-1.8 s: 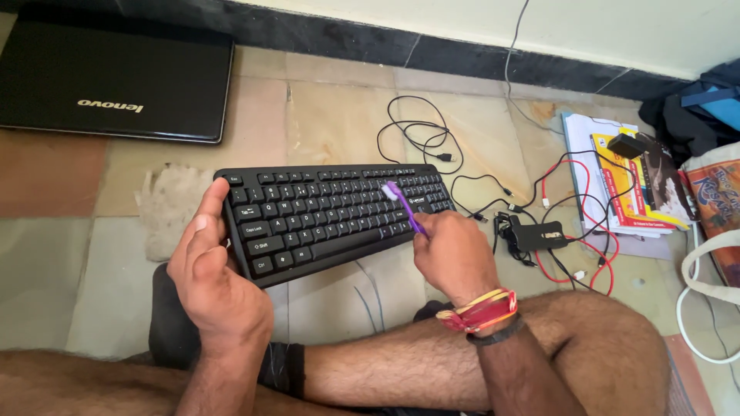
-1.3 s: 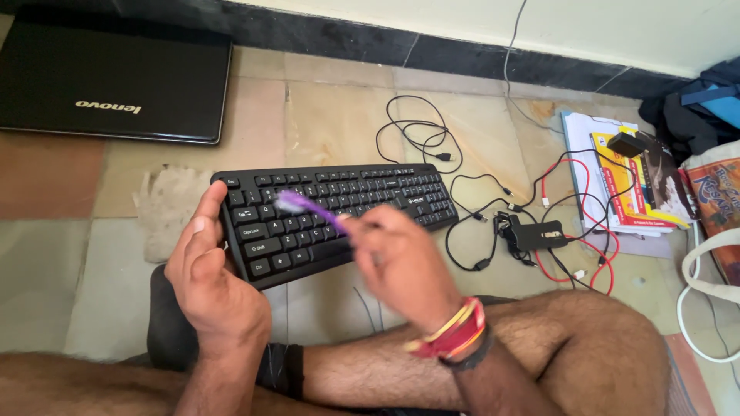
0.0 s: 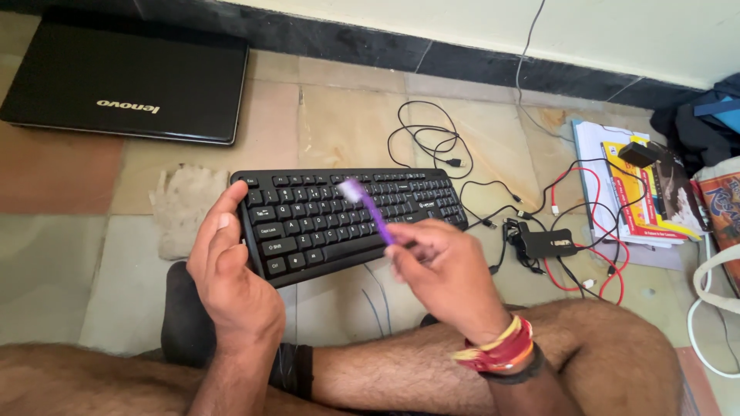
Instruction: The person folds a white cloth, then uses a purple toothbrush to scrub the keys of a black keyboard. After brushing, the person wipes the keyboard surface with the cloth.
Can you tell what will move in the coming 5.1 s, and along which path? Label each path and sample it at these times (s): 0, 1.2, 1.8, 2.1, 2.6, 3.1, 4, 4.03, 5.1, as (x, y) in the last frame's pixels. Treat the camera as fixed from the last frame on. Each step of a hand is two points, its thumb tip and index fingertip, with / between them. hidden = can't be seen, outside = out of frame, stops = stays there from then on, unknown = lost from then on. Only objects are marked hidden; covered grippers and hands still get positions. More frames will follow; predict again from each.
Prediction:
purple toothbrush: (378, 221) (351, 219) (405, 201) (352, 213) (414, 204) (413, 201) (426, 203) (427, 201) (437, 204)
left hand: (225, 229)/(242, 187) (231, 230)/(244, 191) (240, 233)/(245, 191) (239, 234)/(244, 188) (237, 228)/(244, 186) stops
right hand: (389, 254)/(382, 234) (377, 244)/(363, 226) (422, 230)/(405, 203) (384, 249)/(367, 226) (426, 234)/(415, 216) (416, 225)/(412, 210) (435, 229)/(427, 216) (435, 226)/(427, 213) (446, 230)/(439, 216)

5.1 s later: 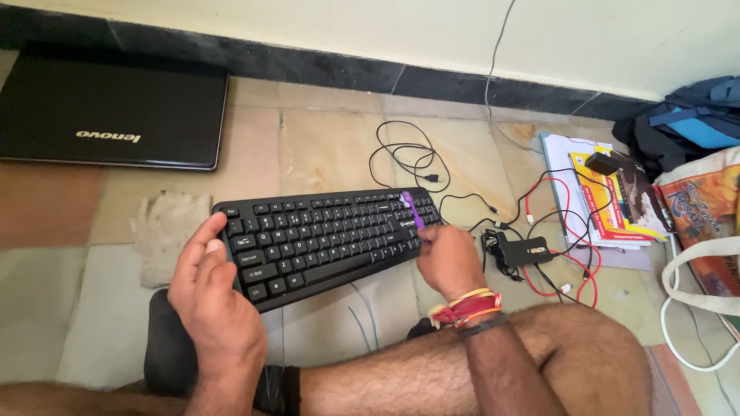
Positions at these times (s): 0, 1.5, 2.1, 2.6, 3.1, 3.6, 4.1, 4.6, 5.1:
black keyboard: (331, 243) (331, 241) (332, 242) (334, 242) (329, 239) (305, 239) stops
purple toothbrush: (417, 220) (429, 208) (436, 212) (443, 225) (447, 232) (432, 235) (441, 235) (440, 240) (445, 248)
left hand: (221, 256)/(223, 216) (221, 250)/(225, 220) (222, 253)/(226, 217) (235, 251)/(225, 217) (234, 251)/(218, 217) (203, 249)/(186, 220) (204, 247)/(191, 226) stops
right hand: (428, 244)/(420, 231) (431, 230)/(428, 218) (436, 228)/(435, 221) (446, 244)/(445, 236) (456, 253)/(451, 243) (448, 252)/(438, 243) (458, 254)/(450, 244) (459, 252)/(453, 250) (466, 264)/(459, 258)

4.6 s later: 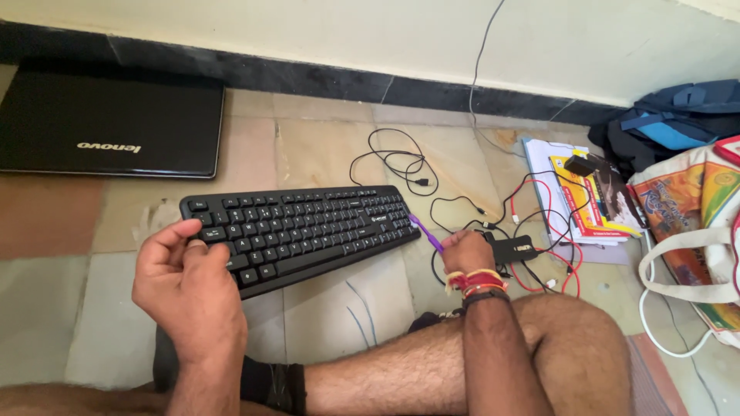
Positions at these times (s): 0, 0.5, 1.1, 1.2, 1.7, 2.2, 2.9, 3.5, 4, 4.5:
purple toothbrush: (432, 238) (438, 245) (426, 228) (427, 232) (423, 220) (428, 235) (410, 214) (422, 236) (435, 239) (426, 239)
right hand: (451, 249)/(445, 248) (458, 260)/(451, 255) (445, 240)/(439, 237) (445, 242)/(440, 239) (438, 234)/(432, 228) (448, 249)/(443, 246) (431, 232)/(424, 223) (441, 250)/(434, 244) (455, 256)/(448, 250) (440, 255)/(435, 250)

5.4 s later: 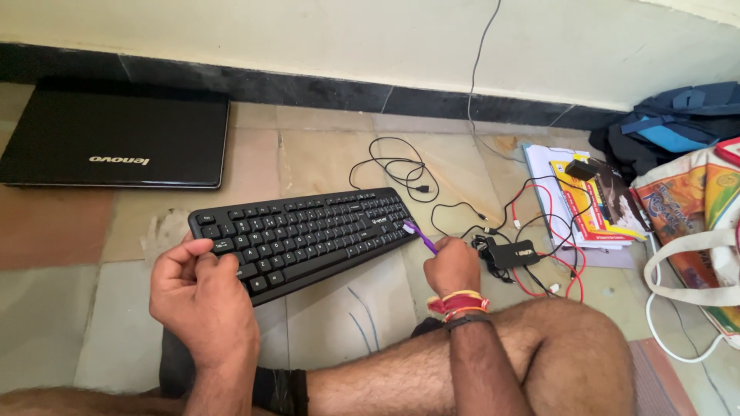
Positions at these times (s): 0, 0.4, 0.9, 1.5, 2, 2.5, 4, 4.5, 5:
purple toothbrush: (428, 242) (433, 244) (422, 254) (412, 236) (409, 226) (408, 229) (386, 236) (390, 227) (384, 219)
right hand: (438, 261)/(435, 248) (443, 262)/(443, 251) (431, 273)/(429, 263) (430, 254)/(424, 242) (428, 246)/(423, 237) (425, 247)/(419, 236) (385, 253)/(389, 244) (385, 240)/(389, 243) (383, 230)/(385, 238)

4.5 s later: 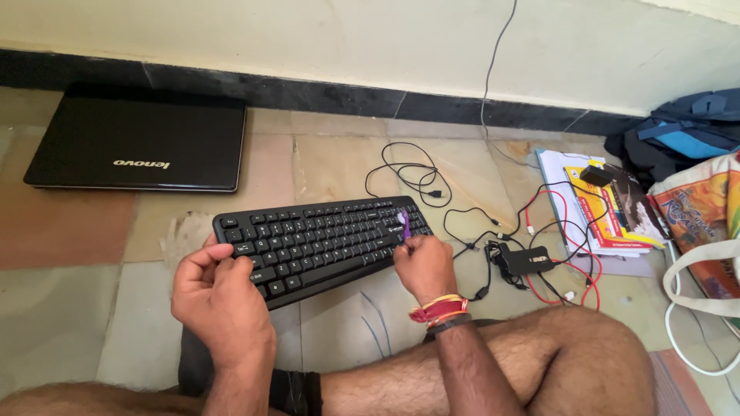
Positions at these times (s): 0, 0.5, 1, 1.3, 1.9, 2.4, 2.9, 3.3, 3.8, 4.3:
purple toothbrush: (406, 231) (397, 223) (387, 221) (386, 226) (386, 236) (374, 260) (372, 259) (375, 273) (329, 294) (325, 285)
left hand: (241, 259)/(228, 247) (244, 258)/(229, 249) (256, 255)/(241, 255) (262, 255)/(241, 254) (251, 252)/(237, 251) (249, 257)/(237, 253) (249, 256)/(237, 248) (248, 257)/(234, 249) (248, 258)/(239, 248) (240, 264)/(230, 248)
right hand: (401, 244)/(404, 246) (399, 233)/(401, 242) (398, 209)/(403, 221) (392, 213)/(400, 216) (409, 242)/(405, 243) (378, 293)/(375, 265) (381, 304)/(369, 282) (380, 307)/(375, 284) (342, 351)/(335, 310) (342, 336)/(329, 295)

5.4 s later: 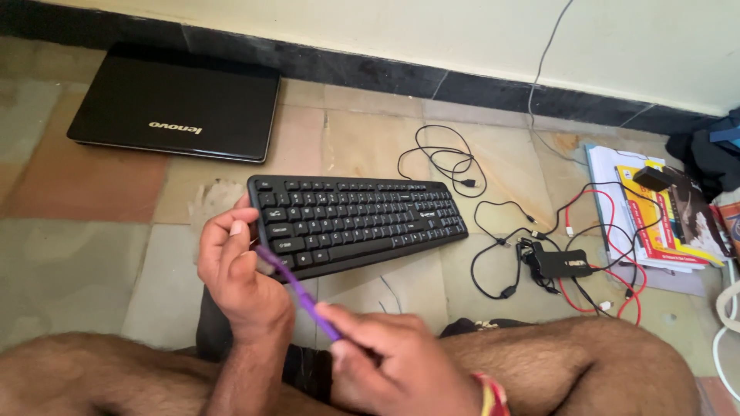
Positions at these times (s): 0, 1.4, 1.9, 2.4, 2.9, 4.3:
black keyboard: (358, 221) (336, 212) (345, 208) (348, 219) (363, 218) (348, 223)
purple toothbrush: (303, 296) (335, 291) stops
white cloth: hidden hidden (344, 310) (431, 192) (347, 212) (376, 196)
left hand: (235, 230)/(254, 210) (231, 231)/(231, 177) (244, 220)/(235, 180) (252, 216)/(257, 190) (262, 219)/(267, 192) (253, 226)/(253, 198)
right hand: (340, 349)/(323, 304) (288, 289)/(287, 243) (363, 297)/(346, 290) (446, 189)/(431, 183) (329, 246)/(324, 196) (381, 225)/(371, 198)

